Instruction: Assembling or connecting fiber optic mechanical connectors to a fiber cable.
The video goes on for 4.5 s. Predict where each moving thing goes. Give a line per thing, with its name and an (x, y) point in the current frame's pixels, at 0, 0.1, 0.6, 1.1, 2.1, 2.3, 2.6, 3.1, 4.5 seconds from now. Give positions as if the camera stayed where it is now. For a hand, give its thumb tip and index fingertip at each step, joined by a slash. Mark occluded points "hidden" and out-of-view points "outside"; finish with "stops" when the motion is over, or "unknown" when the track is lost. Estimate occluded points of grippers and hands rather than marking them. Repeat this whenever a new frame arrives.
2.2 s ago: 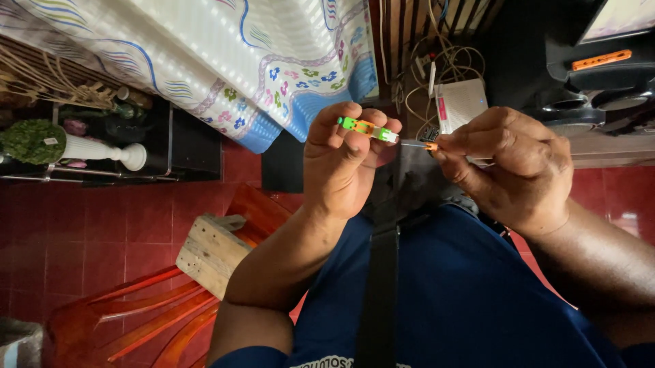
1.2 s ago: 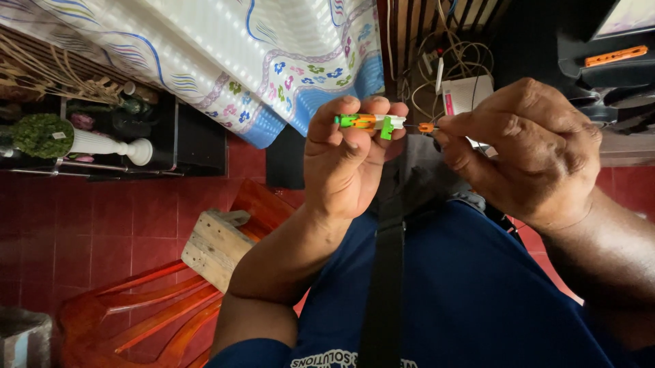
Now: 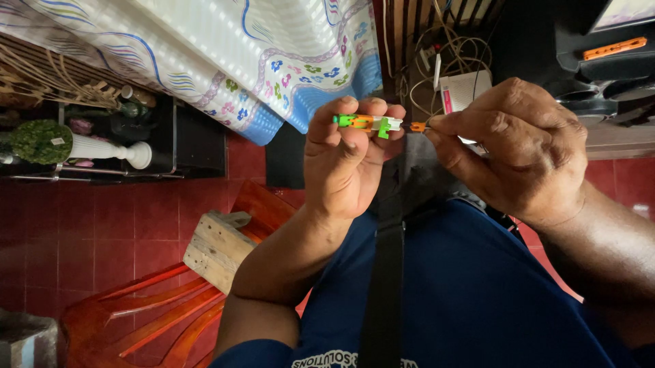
green and orange fiber connector: (367, 123) (369, 123) (375, 125) (376, 125) (392, 123) (392, 122) (391, 118) (394, 119) (452, 148)
fiber cable with orange clip: (418, 127) (418, 127) (413, 127) (414, 127) (421, 125) (421, 125) (418, 123) (422, 125) (499, 147)
left hand: (351, 139)/(352, 113) (352, 139)/(353, 113) (357, 140)/(359, 116) (362, 140)/(361, 116) (377, 133)/(380, 113) (379, 131)/(381, 111) (378, 127)/(381, 97) (381, 126)/(384, 96) (445, 150)/(455, 134)
right hand: (424, 130)/(441, 120) (423, 132)/(440, 122) (425, 135)/(432, 116) (421, 133)/(436, 118) (427, 135)/(438, 119) (429, 131)/(441, 123) (422, 131)/(436, 123) (425, 135)/(444, 128) (475, 168)/(474, 157)

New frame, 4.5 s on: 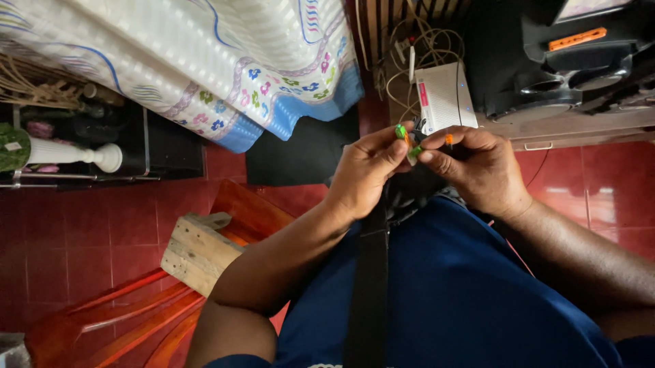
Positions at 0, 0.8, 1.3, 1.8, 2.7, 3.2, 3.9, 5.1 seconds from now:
green and orange fiber connector: (407, 142) (325, 169) (301, 226) (293, 276) (276, 284) (266, 288) (239, 330) (237, 316)
fiber cable with orange clip: (449, 139) (363, 145) (302, 219) (296, 261) (302, 201) (293, 201) (235, 326) (247, 298)
left hand: (400, 144)/(410, 128) (323, 172)/(305, 154) (304, 231)/(289, 222) (296, 279)/(283, 274) (326, 267)/(307, 259) (261, 298)/(255, 287) (244, 341)/(223, 336) (236, 331)/(216, 321)
right hand: (428, 160)/(427, 150) (376, 152)/(371, 143) (310, 228)/(301, 219) (302, 261)/(297, 252) (314, 199)/(309, 196) (288, 194)/(291, 194) (241, 321)/(232, 316) (254, 294)/(241, 286)

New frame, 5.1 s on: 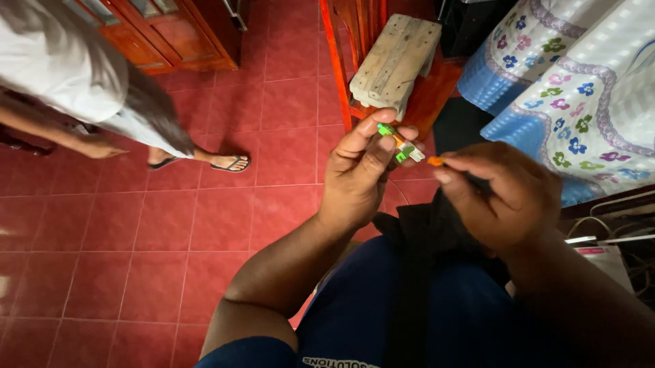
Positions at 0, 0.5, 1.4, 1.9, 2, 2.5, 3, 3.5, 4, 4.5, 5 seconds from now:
green and orange fiber connector: (400, 142) (397, 139) (396, 144) (392, 149) (395, 149) (368, 126) (355, 101) (366, 93) (370, 93) (373, 93) (368, 99)
fiber cable with orange clip: (435, 162) (449, 158) (411, 198) (439, 175) (435, 179) (459, 160) (434, 161) (433, 153) (429, 147) (424, 142) (417, 143)
left hand: (384, 143)/(392, 117) (379, 143)/(386, 118) (385, 147)/(383, 129) (386, 161)/(385, 136) (392, 165)/(388, 137) (358, 141)/(348, 93) (347, 123)/(324, 63) (353, 115)/(337, 61) (355, 115)/(342, 60) (359, 117)/(345, 61) (356, 121)/(339, 63)
right hand: (438, 169)/(453, 157) (451, 156)/(462, 153) (409, 196)/(422, 188) (443, 178)/(450, 165) (441, 183)/(445, 169) (464, 165)/(479, 152) (436, 171)/(456, 166) (442, 167)/(461, 162) (432, 163)/(459, 159) (438, 156)/(455, 152) (432, 161)/(453, 156)

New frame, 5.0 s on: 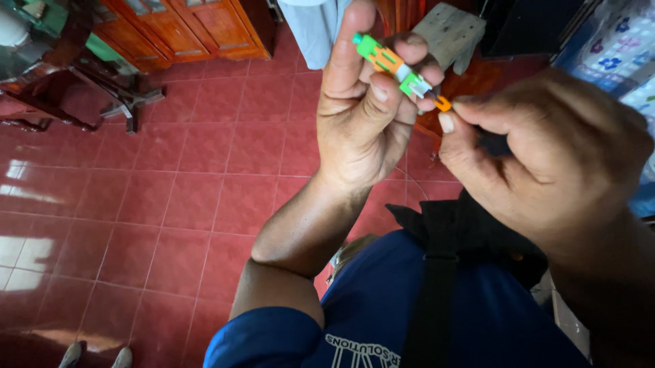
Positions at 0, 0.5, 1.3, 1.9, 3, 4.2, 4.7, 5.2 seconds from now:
green and orange fiber connector: (392, 66) (392, 70) (402, 75) (400, 75) (427, 92) (407, 90) (412, 87) (419, 95)
fiber cable with orange clip: (442, 103) (440, 103) (439, 101) (438, 101) (454, 109) (633, 129) (460, 130) (474, 135)
left hand: (380, 89)/(363, 34) (380, 94)/(364, 40) (392, 100)/(372, 44) (391, 101)/(380, 55) (410, 103)/(415, 66) (390, 92)/(407, 74) (400, 94)/(414, 77) (414, 112)/(417, 89)
right hand: (459, 123)/(481, 113) (458, 121)/(476, 112) (455, 124)/(473, 111) (450, 121)/(466, 104) (457, 124)/(478, 112) (471, 131)/(502, 121) (458, 132)/(484, 122) (468, 147)/(492, 131)

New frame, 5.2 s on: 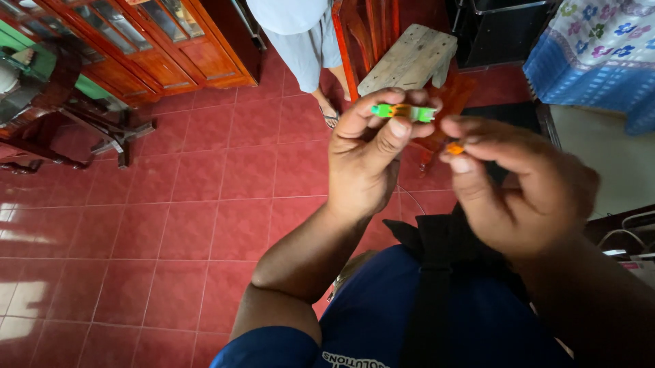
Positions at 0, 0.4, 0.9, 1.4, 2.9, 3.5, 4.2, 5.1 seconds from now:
green and orange fiber connector: (404, 111) (409, 125) (392, 107) (401, 108) (416, 115) (412, 121) (414, 126) (394, 99)
fiber cable with orange clip: (455, 148) (466, 143) (448, 148) (448, 144) stops
left hand: (400, 127)/(402, 106) (402, 140)/(405, 118) (375, 121)/(387, 85) (384, 128)/(393, 88) (398, 134)/(411, 98) (400, 143)/(413, 114) (401, 146)/(414, 118) (374, 107)/(390, 90)
right hand: (451, 159)/(471, 144) (470, 153)/(485, 137) (450, 160)/(468, 148) (448, 157)/(465, 148) (448, 150)/(466, 143) (445, 152)/(463, 140) (443, 152)/(461, 141) (442, 156)/(471, 144)

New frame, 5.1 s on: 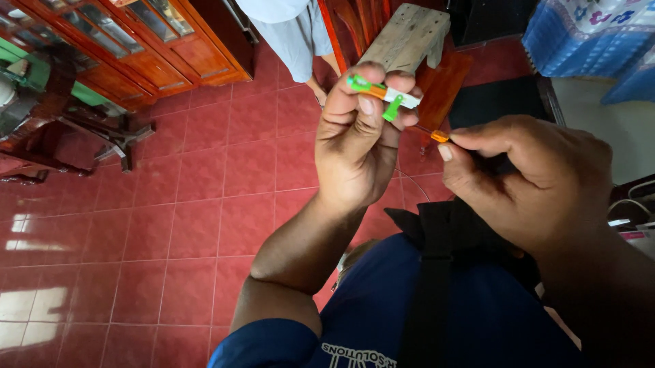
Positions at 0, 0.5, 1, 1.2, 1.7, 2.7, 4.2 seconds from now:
green and orange fiber connector: (384, 93) (392, 105) (401, 103) (401, 100) (397, 101) (391, 106) (410, 110)
fiber cable with orange clip: (439, 136) (460, 131) (453, 141) (439, 149) (449, 142) (447, 125) (442, 122)
left hand: (364, 102)/(380, 83) (375, 110)/(378, 87) (385, 109)/(385, 71) (376, 101)/(384, 68) (389, 117)/(379, 80) (372, 109)/(377, 88) (395, 114)/(399, 91)
right hand: (435, 150)/(464, 137) (452, 146)/(477, 128) (452, 148)/(469, 130) (445, 154)/(462, 139) (447, 151)/(464, 135) (454, 132)/(467, 123) (450, 127)/(464, 119)

